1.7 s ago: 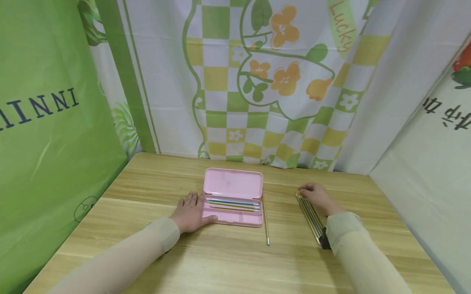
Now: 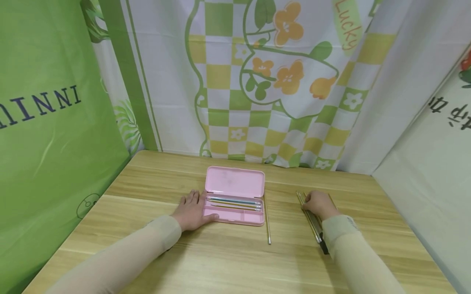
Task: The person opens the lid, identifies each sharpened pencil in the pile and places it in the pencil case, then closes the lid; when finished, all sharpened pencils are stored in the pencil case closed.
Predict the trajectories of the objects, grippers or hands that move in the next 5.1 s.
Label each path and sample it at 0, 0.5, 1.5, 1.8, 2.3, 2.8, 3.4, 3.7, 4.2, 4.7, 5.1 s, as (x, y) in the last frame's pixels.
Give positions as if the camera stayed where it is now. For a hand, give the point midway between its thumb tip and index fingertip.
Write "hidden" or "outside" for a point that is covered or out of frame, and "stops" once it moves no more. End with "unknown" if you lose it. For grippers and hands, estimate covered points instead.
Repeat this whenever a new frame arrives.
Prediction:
yellow pencil: (308, 217) (307, 216) (284, 192) (267, 189) (246, 188) (235, 192) (234, 204) stops
right hand: (307, 205) (305, 205) (276, 182) (260, 178) (239, 177) (229, 185) (234, 189) (246, 188) (270, 181) (292, 183) (304, 193)

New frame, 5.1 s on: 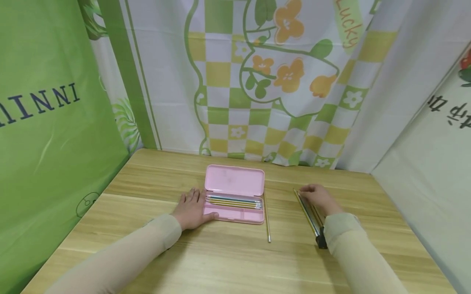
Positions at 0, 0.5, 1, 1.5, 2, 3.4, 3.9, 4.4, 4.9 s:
light blue pencil: (309, 215) (309, 216) (308, 216) (308, 209) (285, 196) (238, 190) (233, 194) (234, 201) (234, 201)
right hand: (304, 191) (304, 200) (302, 201) (302, 191) (282, 174) (230, 184) (229, 191) (235, 190) (256, 187)

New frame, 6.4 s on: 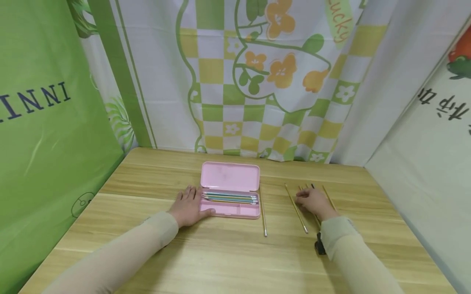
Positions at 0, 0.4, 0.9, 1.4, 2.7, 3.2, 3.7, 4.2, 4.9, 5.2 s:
pink pencil case with hinged lid: (230, 190) (230, 190) (230, 190) (230, 190) (230, 190) (230, 190) (230, 190) (229, 190) (228, 198) (228, 202)
yellow pencil: (296, 208) (292, 207) (292, 207) (278, 192) (229, 189) (229, 196) (230, 198) (230, 198) (230, 198) hidden
right hand: (299, 198) (293, 199) (293, 200) (277, 184) (232, 189) (230, 191) (249, 179) (262, 172) (260, 181) (259, 191)

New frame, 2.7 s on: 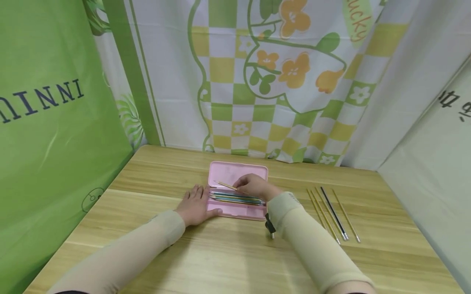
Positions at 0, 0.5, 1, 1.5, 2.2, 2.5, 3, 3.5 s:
pink pencil case with hinged lid: (238, 191) (238, 191) (238, 191) (237, 191) (236, 199) (236, 203) (236, 199) (236, 198)
left hand: (218, 197) (219, 196) (219, 196) (216, 168) (213, 176) (211, 185) (211, 188) (211, 192)
right hand: (239, 189) (237, 192) (257, 180) (271, 173) (268, 183) (268, 193) (267, 194) (267, 198)

